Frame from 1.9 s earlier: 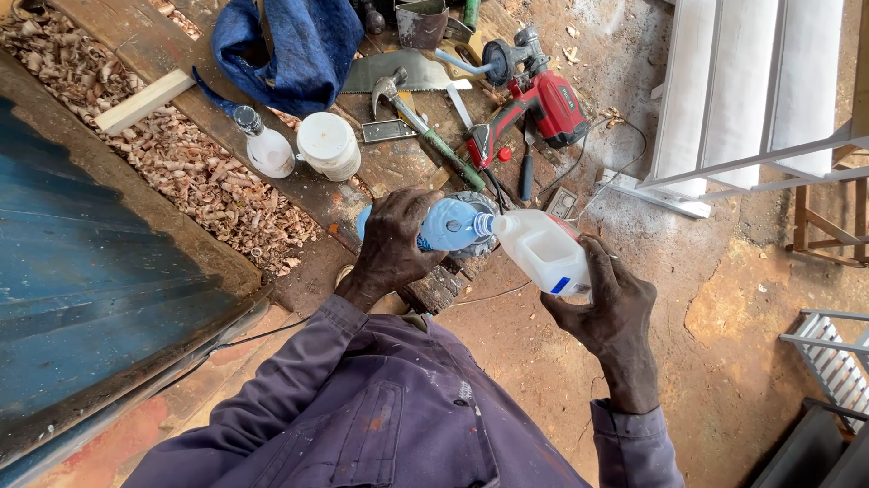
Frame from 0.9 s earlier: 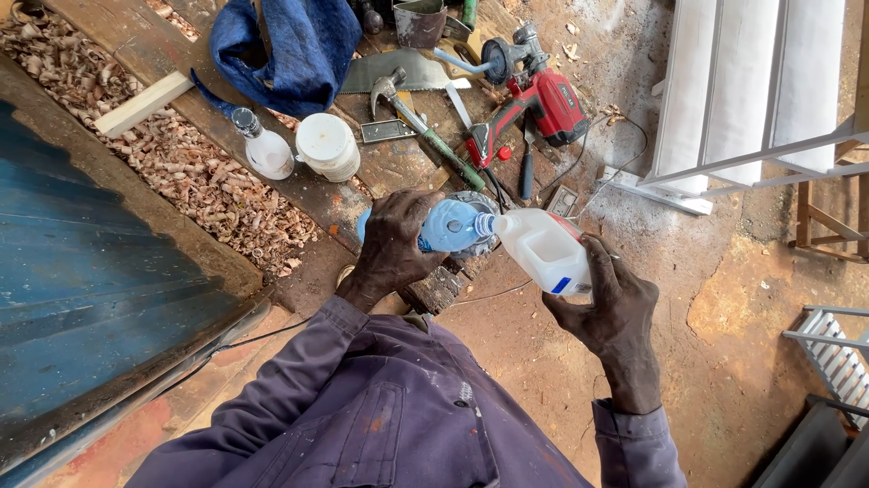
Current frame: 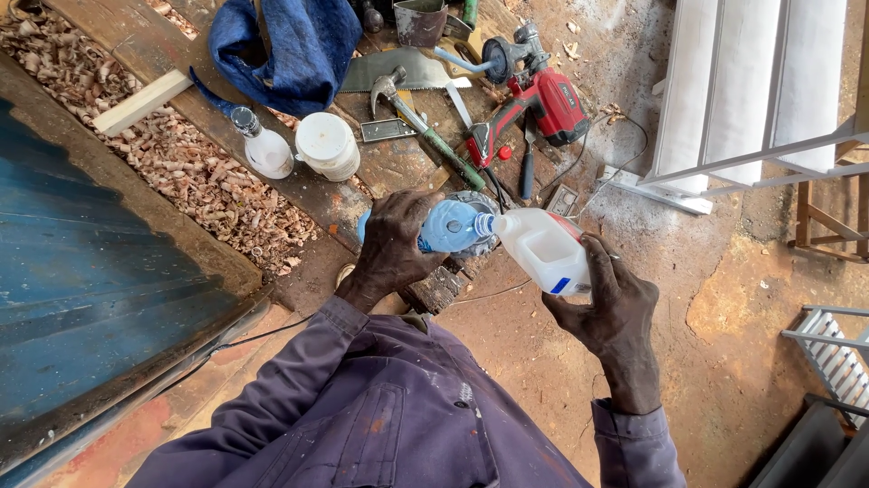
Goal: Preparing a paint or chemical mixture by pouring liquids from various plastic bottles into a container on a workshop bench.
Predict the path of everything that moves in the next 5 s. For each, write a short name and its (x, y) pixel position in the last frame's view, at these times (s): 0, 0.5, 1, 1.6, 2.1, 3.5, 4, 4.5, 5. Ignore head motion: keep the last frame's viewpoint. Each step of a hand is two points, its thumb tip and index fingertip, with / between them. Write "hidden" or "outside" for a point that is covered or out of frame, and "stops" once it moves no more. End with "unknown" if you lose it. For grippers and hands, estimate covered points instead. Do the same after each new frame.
blue translucent plastic bottle: (436, 226) (435, 230) (446, 226) (422, 209) (419, 211) (422, 217) (421, 219) (418, 219) (382, 213)
white plastic jug with handle: (547, 251) (540, 253) (544, 254) (534, 276) (538, 268) (536, 247) (537, 246) (534, 244) (461, 252)
left hand: (452, 246)/(443, 195) (445, 250)/(443, 198) (454, 245)/(446, 193) (438, 231)/(418, 175) (434, 236)/(413, 178) (435, 237)/(427, 183) (434, 241)/(428, 184) (429, 239)/(424, 184) (402, 240)/(368, 182)
right hand: (546, 284)/(584, 246) (541, 288)/(580, 246) (532, 290)/(576, 248) (522, 299)/(553, 280) (531, 293)/(560, 273) (532, 280)/(570, 237) (534, 280)/(573, 237) (528, 279)/(567, 231) (453, 280)/(486, 253)

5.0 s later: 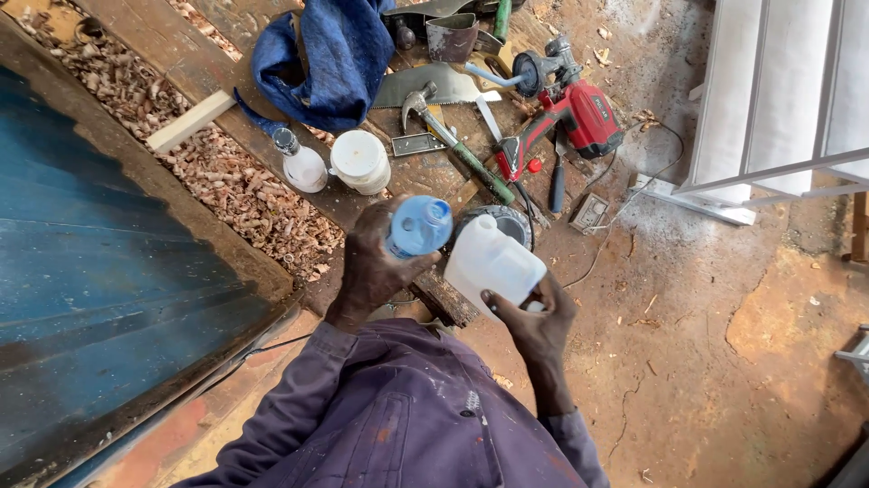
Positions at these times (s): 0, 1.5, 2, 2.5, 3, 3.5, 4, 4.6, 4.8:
blue translucent plastic bottle: (417, 228) (365, 228) (382, 224) (400, 234) (394, 235) (392, 234) (384, 232) (438, 224) (441, 223)
white plastic jug with handle: (493, 266) (424, 170) (424, 170) (424, 170) (424, 170) (424, 170) (418, 174) (409, 171) (411, 171)
small white screw cap: hidden hidden (460, 212) (412, 131) hidden hidden hidden hidden hidden
left hand: (436, 254)/(405, 198) (389, 249)/(354, 196) (405, 250)/(372, 191) (416, 257)/(391, 199) (409, 258)/(385, 201) (406, 260)/(381, 202) (400, 257)/(373, 198) (436, 254)/(434, 194) (439, 255)/(433, 188)
right hand: (485, 294)/(519, 268) (415, 215)/(438, 220) (467, 199)/(454, 197) (404, 146)/(408, 121) (419, 153)/(410, 135) (404, 151)/(423, 135) (399, 139)/(436, 127) (411, 147)/(437, 135) (421, 150)/(449, 143)

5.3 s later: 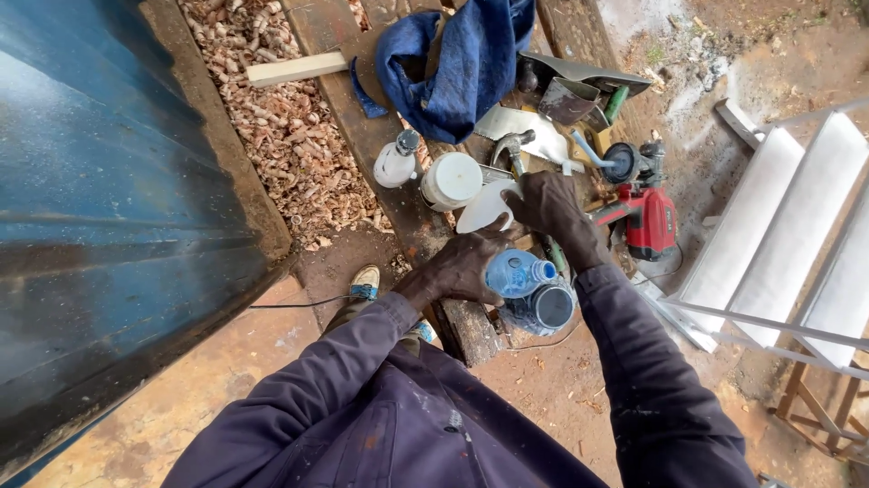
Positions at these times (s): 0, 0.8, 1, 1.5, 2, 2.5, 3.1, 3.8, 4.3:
blue translucent plastic bottle: (515, 274) (516, 269) (518, 267) (516, 270) (514, 303) (559, 347) (606, 383) (587, 385) (575, 381)
small red bottle cap: (590, 241) (590, 241) (590, 241) (590, 241) (590, 241) (616, 281) (676, 371) (661, 398) (653, 406)
left hand: (502, 310)/(514, 238) (507, 303)/(522, 241) (504, 300)/(522, 239) (516, 306)/(527, 243) (522, 336)/(511, 272) (580, 379)/(544, 304) (630, 419)/(614, 348) (606, 415)/(627, 352) (585, 409)/(622, 359)
right hand: (506, 198)/(532, 199) (510, 182)/(533, 196) (512, 181)/(527, 197) (632, 288)/(623, 311) (600, 303)/(598, 312) (585, 252)/(592, 245) (680, 383)/(677, 361) (673, 396)/(661, 396) (675, 402)/(646, 419)

